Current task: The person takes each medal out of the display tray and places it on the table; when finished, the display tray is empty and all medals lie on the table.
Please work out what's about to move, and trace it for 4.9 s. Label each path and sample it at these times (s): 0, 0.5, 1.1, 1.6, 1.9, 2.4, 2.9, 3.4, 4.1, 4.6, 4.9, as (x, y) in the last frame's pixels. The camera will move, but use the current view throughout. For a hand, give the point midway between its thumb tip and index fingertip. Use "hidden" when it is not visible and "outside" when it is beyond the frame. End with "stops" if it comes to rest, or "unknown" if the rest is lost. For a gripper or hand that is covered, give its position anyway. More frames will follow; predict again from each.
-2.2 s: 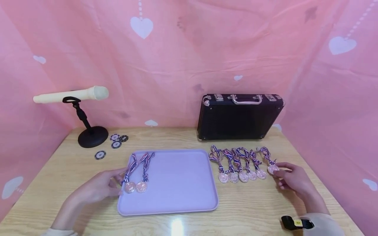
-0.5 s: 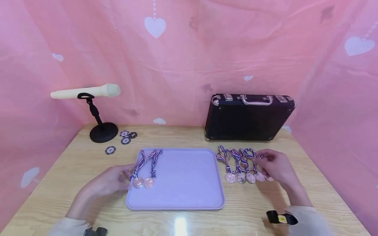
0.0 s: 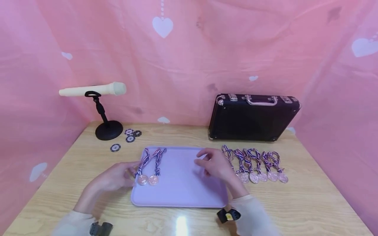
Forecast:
bronze medal with striped ribbon: (155, 176) (155, 176) (155, 177) (158, 177) (159, 176) (161, 175) (163, 174) (168, 167) (185, 157) (205, 152) (224, 152)
right hand: (202, 159) (170, 176) (164, 183) (168, 180) (165, 182) (168, 180) (168, 179) (173, 171) (191, 159) (211, 154) (231, 154)

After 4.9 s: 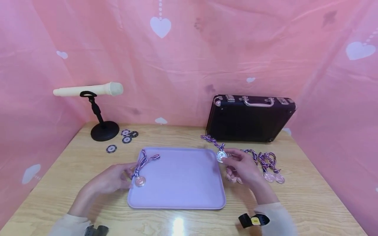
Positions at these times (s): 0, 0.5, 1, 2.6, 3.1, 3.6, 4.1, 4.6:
bronze medal with striped ribbon: (221, 153) (247, 157) (277, 158) (288, 174) stops
right hand: (228, 155) (254, 159) (284, 161) (298, 175) unknown

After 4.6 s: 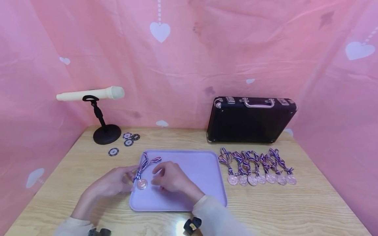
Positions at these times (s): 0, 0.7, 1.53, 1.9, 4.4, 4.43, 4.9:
bronze medal with striped ribbon: (141, 180) (141, 180) (155, 175) (166, 167) hidden hidden hidden
right hand: (159, 178) (149, 184) (161, 177) (171, 169) unknown

